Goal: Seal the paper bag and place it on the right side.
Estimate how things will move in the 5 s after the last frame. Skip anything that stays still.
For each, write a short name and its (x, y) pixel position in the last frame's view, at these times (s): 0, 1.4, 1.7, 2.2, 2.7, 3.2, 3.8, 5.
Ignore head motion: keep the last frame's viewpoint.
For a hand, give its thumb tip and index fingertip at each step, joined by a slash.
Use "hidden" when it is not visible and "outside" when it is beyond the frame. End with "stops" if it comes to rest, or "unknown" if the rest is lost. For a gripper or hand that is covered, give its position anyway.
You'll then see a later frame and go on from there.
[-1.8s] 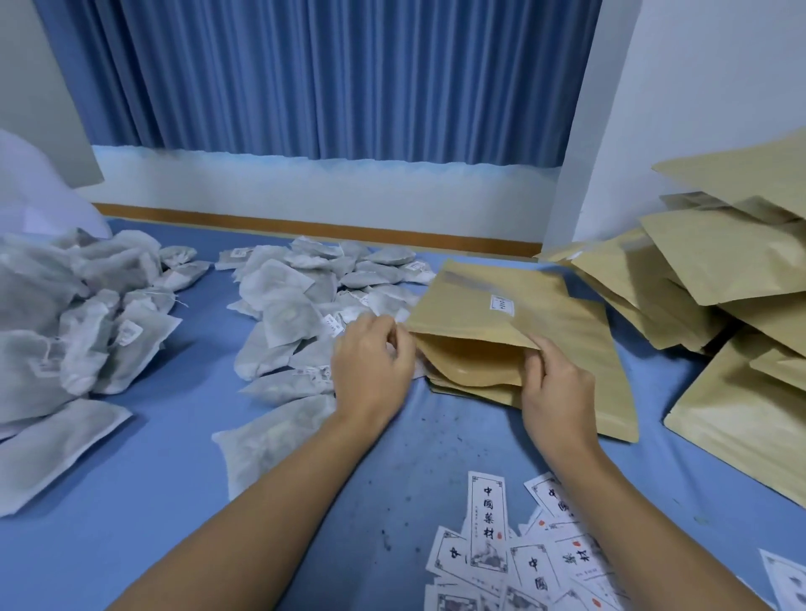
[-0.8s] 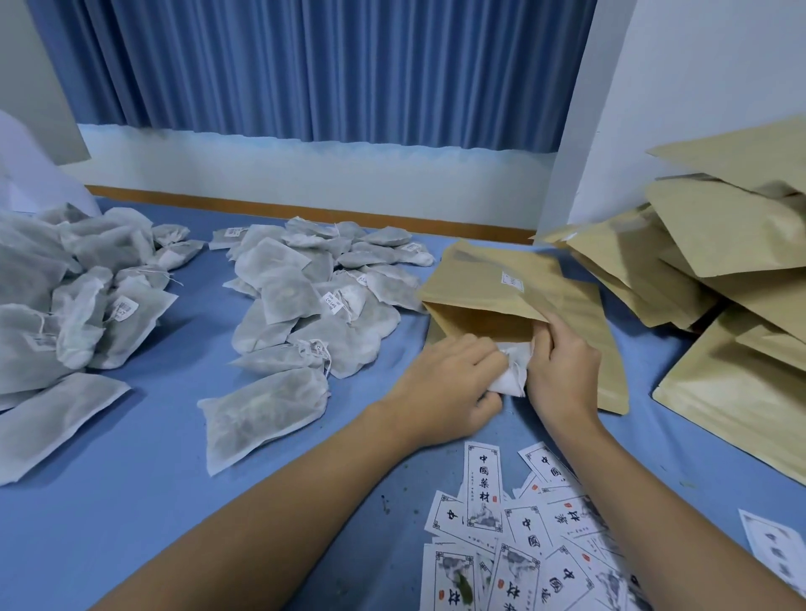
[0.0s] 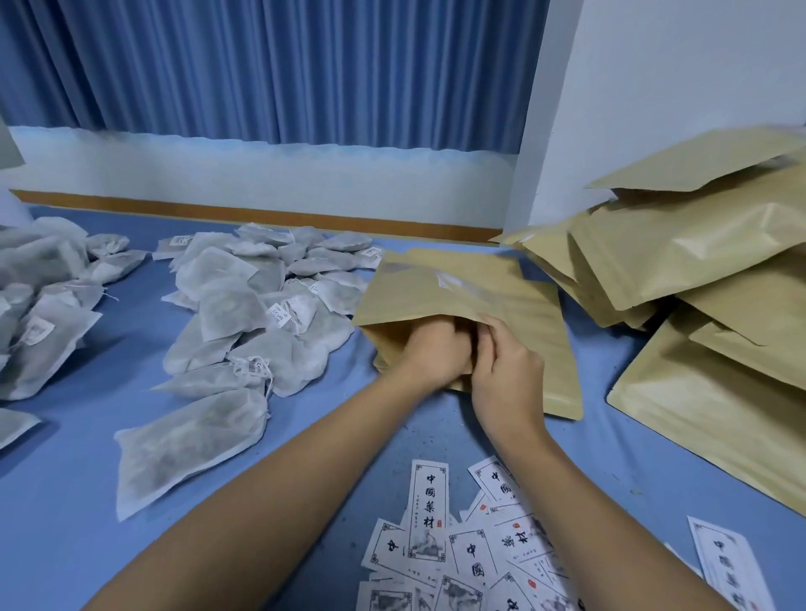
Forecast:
labeled kraft paper bag: (431, 302) (463, 296) (460, 297) (431, 303) (437, 309) (433, 308) (434, 307) (443, 303)
small white sachet: (343, 290) (465, 325) (423, 324) hidden hidden hidden hidden hidden
small white sachet: (193, 348) (193, 348) (193, 348) (193, 348) (193, 348) (343, 350) (423, 386) (431, 341)
small white sachet: (283, 357) (283, 357) (283, 357) (283, 357) (283, 357) (355, 395) (412, 439) (419, 435)
white sachet with tag: hidden hidden hidden hidden hidden (331, 317) (308, 329) (308, 329)
left hand: (460, 328)/(468, 316) (437, 366)/(456, 357) (438, 357)/(459, 345) (457, 321)/(455, 324) (361, 298)/(358, 308) (357, 356)/(354, 327) (414, 403)/(418, 373) (409, 375)/(428, 325)
right hand: (488, 332)/(475, 315) (506, 343)/(488, 329) (492, 333)/(480, 312) (470, 338)/(456, 315) (475, 342)/(462, 317) (483, 339)/(476, 320) (485, 338)/(473, 326) (483, 341)/(470, 319)

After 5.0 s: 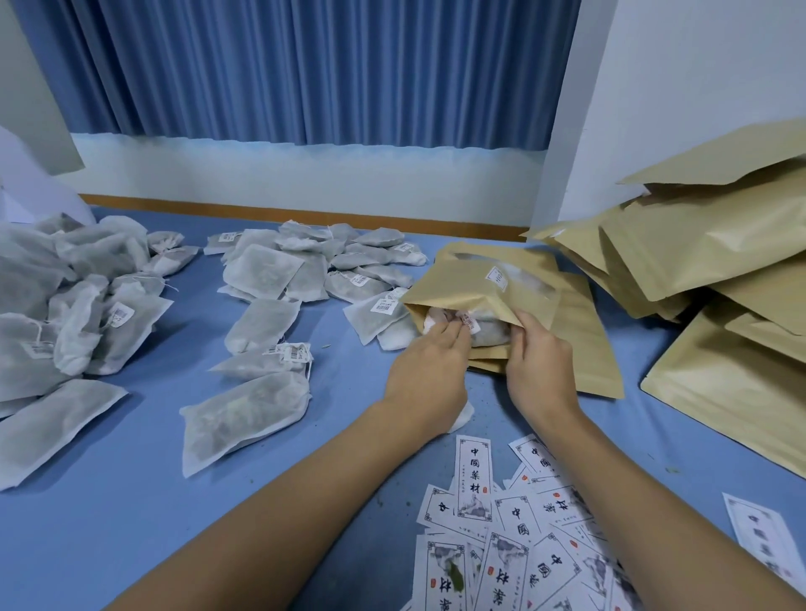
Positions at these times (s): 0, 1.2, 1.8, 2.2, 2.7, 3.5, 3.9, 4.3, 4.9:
labeled kraft paper bag: (482, 292) (464, 301) (458, 292) (454, 289) (468, 287) (439, 328) (444, 334) (437, 337) (448, 337)
small white sachet: (461, 415) (450, 394) (478, 346) hidden hidden hidden hidden hidden hidden
left hand: (451, 358)/(468, 312) (431, 401)/(465, 353) (439, 370)/(459, 334) (474, 305)/(464, 295) (454, 315)/(473, 332) (440, 344)/(465, 349) (492, 366)/(484, 365) (503, 380)/(496, 387) (495, 370)/(490, 378)
right hand: (521, 328)/(507, 308) (516, 330)/(501, 311) (512, 330)/(493, 310) (508, 326)/(490, 313) (523, 322)/(502, 323) (514, 354)/(515, 328) (534, 361)/(535, 379) (514, 371)/(511, 397) (529, 367)/(525, 397)

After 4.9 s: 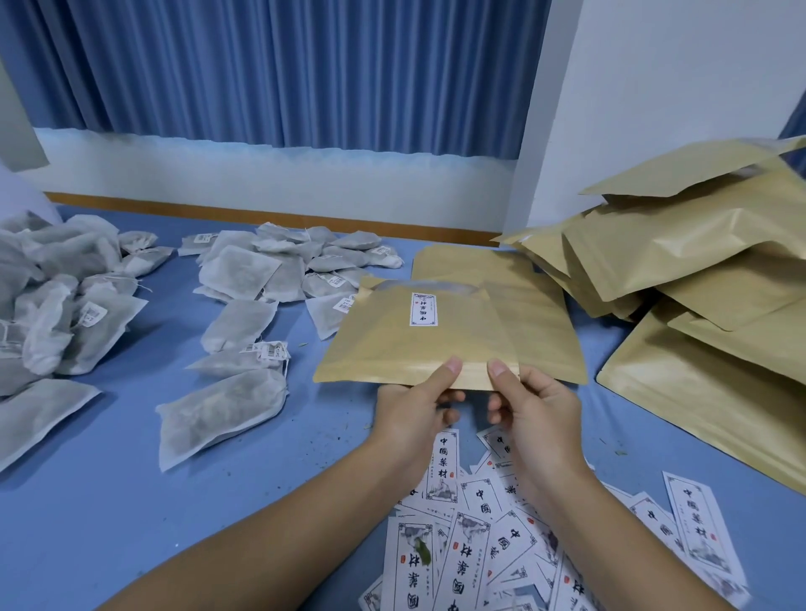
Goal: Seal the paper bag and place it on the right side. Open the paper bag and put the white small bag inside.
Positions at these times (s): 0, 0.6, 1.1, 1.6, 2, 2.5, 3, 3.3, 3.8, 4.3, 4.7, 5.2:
labeled kraft paper bag: (419, 334) (434, 337) (451, 337) (466, 338) (474, 335) (490, 336) (499, 338) (493, 338) (651, 258) outside outside outside
plain kraft paper bag: (523, 309) (523, 309) (523, 309) (523, 309) (523, 309) (523, 309) (523, 309) (523, 309) (523, 309) (523, 309) (523, 309) (548, 295)
left hand: (462, 364)/(458, 372) (465, 368)/(462, 374) (460, 365)/(459, 368) (466, 371)/(461, 368) (455, 359)/(452, 357) (457, 367)/(455, 371) (437, 342)/(453, 387) (436, 360)/(442, 353) (568, 289)/(586, 252) (728, 257)/(725, 264) (662, 254)/(681, 248) (502, 371)/(492, 347)
right hand: (492, 361)/(490, 388) (474, 370)/(473, 376) (483, 367)/(482, 376) (475, 370)/(480, 378) (488, 362)/(492, 369) (484, 365)/(489, 379) (510, 356)/(489, 367) (507, 361)/(491, 366) (648, 308)/(645, 289) (782, 290)/(774, 292) (693, 261)/(697, 264) (519, 348)/(500, 339)

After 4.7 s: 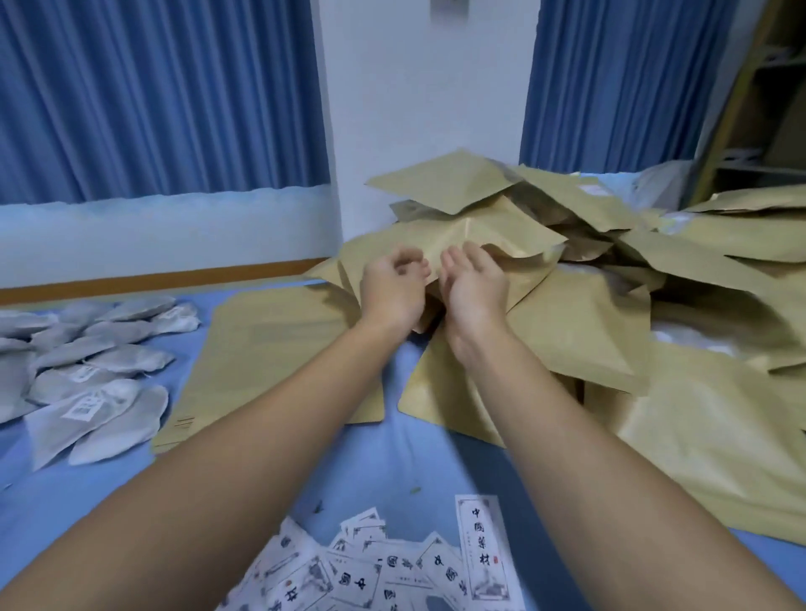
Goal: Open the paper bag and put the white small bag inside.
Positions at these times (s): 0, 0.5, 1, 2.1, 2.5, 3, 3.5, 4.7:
plain kraft paper bag: (271, 346) (256, 355) (229, 363) (164, 414) (174, 413) (160, 410) (160, 397) (109, 369)
left hand: (417, 269)/(429, 260) (292, 433)/(287, 404) (226, 419)/(220, 431) (186, 434)/(192, 459) (198, 444)/(216, 448) (192, 441)/(197, 470) (180, 477)/(157, 514) (185, 389)/(188, 361)
right hand: (446, 269)/(457, 270) (311, 398)/(294, 393) (241, 442)/(249, 434) (204, 451)/(189, 447) (203, 459)/(187, 464) (235, 435)/(245, 463) (269, 394)/(281, 419) (218, 415)/(168, 337)

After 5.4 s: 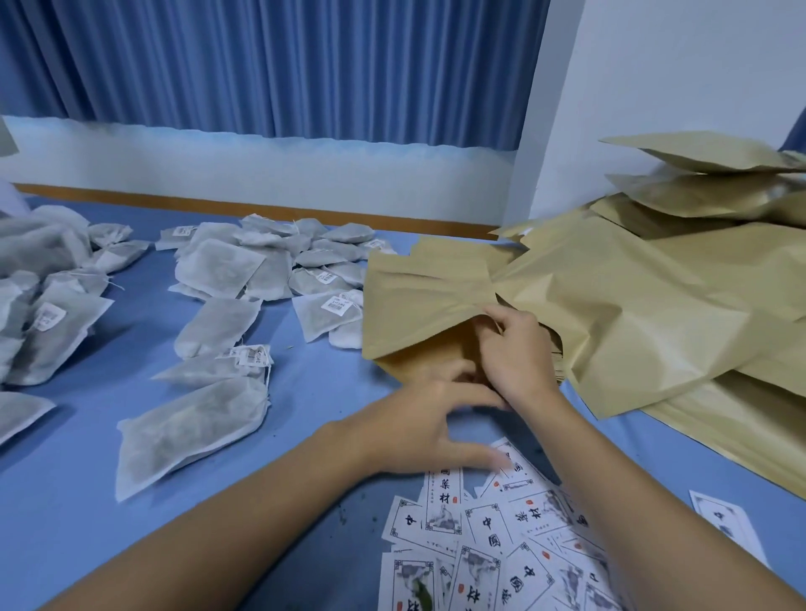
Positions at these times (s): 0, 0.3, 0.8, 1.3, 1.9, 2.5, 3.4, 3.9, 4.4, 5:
plain kraft paper bag: (428, 309) (431, 311) (429, 310) (430, 303) (433, 297) (449, 301) (447, 304) (451, 285) (433, 289) (416, 303)
white sachet with tag: (325, 311) (325, 311) (325, 311) (325, 311) (325, 311) (325, 311) (370, 319) (484, 368) hidden hidden
printed label card: (510, 464) (510, 464) (497, 448) (465, 374) hidden hidden hidden hidden hidden hidden
left hand: (506, 457)/(507, 412) (522, 491)/(529, 430) (501, 455)/(484, 431) (457, 357)/(448, 375) (444, 318)/(451, 304) (384, 281)/(397, 282) (376, 328)/(355, 315) (454, 342)/(479, 335) (477, 319)/(476, 314) (462, 351)/(459, 344)
right hand: (484, 320)/(462, 325) (490, 331)/(477, 334) (486, 330)/(470, 335) (482, 330)/(461, 329) (479, 326)/(461, 340) (491, 330)/(485, 341) (492, 321)/(488, 335) (503, 333)/(506, 353) (504, 338)/(483, 318) (486, 333)/(467, 297)

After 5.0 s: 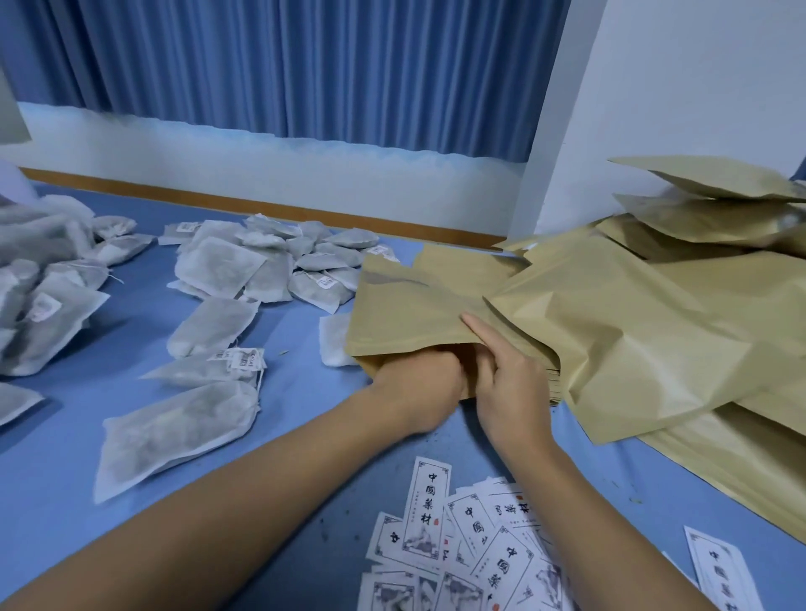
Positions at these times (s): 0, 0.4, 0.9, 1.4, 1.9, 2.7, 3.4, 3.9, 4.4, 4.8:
plain kraft paper bag: (413, 315) (436, 319) (440, 314) (435, 304) (427, 318) (420, 322) (422, 315) stops
small white sachet: (335, 340) (347, 331) (360, 320) (465, 356) hidden hidden hidden hidden hidden hidden
flat white sachet with tag: (204, 369) (204, 369) (204, 369) (204, 369) (204, 369) (166, 388) (354, 382) (430, 379) hidden hidden
large white sachet: (176, 433) (176, 433) (176, 433) (176, 433) (176, 433) (122, 440) (192, 452) stops
oblong white sachet: (210, 326) (210, 326) (210, 326) (210, 326) (210, 326) (213, 325) (315, 348) (328, 348) stops
left hand: (457, 366)/(455, 359) (356, 323)/(358, 330) (357, 324)/(359, 317) (425, 372)/(449, 344) (451, 337)/(446, 334) (275, 358)/(247, 342) (369, 393)/(365, 352) (390, 390)/(412, 360) (448, 343)/(438, 335) (430, 385)/(428, 384)
right hand: (483, 350)/(465, 312) (481, 343)/(481, 320) (490, 336)/(482, 326) (484, 337)/(477, 331) (466, 350)/(457, 332) (465, 354)/(459, 337) (468, 349)/(460, 340) (470, 347)/(461, 338) (469, 354)/(456, 340) (476, 351)/(465, 337)

